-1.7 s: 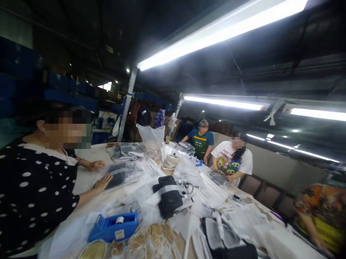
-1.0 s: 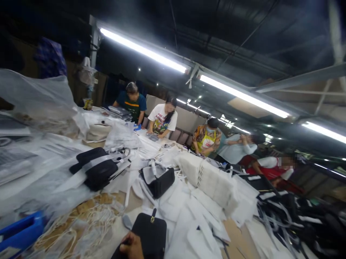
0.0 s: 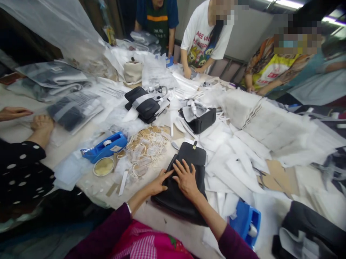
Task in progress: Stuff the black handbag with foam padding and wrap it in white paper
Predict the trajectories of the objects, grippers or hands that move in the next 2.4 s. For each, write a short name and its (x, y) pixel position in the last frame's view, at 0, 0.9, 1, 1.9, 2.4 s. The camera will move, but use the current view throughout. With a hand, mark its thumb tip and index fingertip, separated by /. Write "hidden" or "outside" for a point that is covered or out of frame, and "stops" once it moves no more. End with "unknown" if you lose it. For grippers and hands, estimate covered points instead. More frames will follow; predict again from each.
black handbag with gold clasp: (181, 187) (184, 183) (185, 182) (183, 173) (177, 192)
left hand: (167, 190)/(173, 171) (177, 165)/(178, 153) (178, 165)/(178, 155) (174, 165)/(172, 159) (173, 171)/(170, 166)
right hand: (176, 174)/(174, 163) (196, 174)/(202, 168) (201, 175)/(207, 174) (202, 178)/(200, 176) (199, 188)/(201, 180)

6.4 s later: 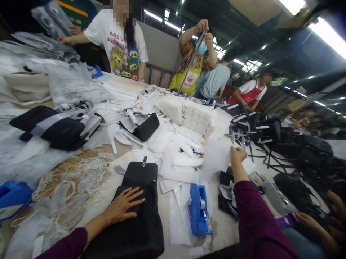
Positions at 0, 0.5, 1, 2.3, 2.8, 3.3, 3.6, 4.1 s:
black handbag with gold clasp: (131, 216) (131, 212) (131, 211) (126, 224) (128, 229) (125, 226) (123, 218) (122, 218)
thin stack of white paper: (217, 156) hidden hidden (75, 180) (76, 203) (86, 198) (88, 183) (95, 158)
left hand: (135, 216)/(144, 201) (133, 218)/(143, 201) (133, 219)/(142, 202) (133, 224)/(140, 207) (133, 225)/(141, 209) (133, 224)/(139, 209) (132, 225)/(139, 207) (131, 219)/(140, 200)

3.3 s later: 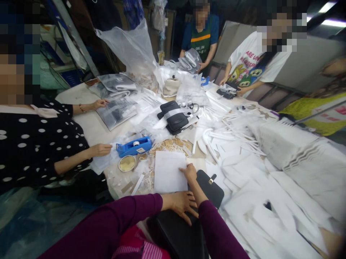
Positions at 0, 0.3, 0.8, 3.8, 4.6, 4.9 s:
black handbag with gold clasp: (183, 219) (185, 212) (186, 212) (190, 224) (208, 182) (200, 196)
thin stack of white paper: (170, 171) (176, 163) (186, 149) stops
left hand: (190, 226)/(199, 220) (190, 227)/(200, 217) (193, 222)/(205, 214) (194, 219)/(199, 209) unknown
right hand: (181, 169)/(186, 167) (187, 160)/(189, 164) (200, 156)/(202, 154) (211, 217)/(207, 196) unknown

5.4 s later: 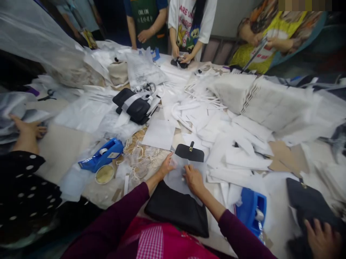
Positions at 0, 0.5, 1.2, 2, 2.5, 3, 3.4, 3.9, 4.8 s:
black handbag with gold clasp: (180, 194) (180, 194) (180, 193) (182, 172) (184, 161) (186, 154) (188, 147) (181, 182) hidden
left hand: (176, 168)/(174, 152) (168, 161)/(170, 150) (180, 176)/(180, 165) (182, 176)/(181, 165) (183, 172)/(189, 171) (138, 115)/(146, 114) (168, 157)/(173, 154) (184, 183)/(191, 174) unknown
right hand: (186, 174)/(184, 169) (183, 175)/(181, 167) (189, 173)/(191, 170) (193, 173)/(190, 167) unknown

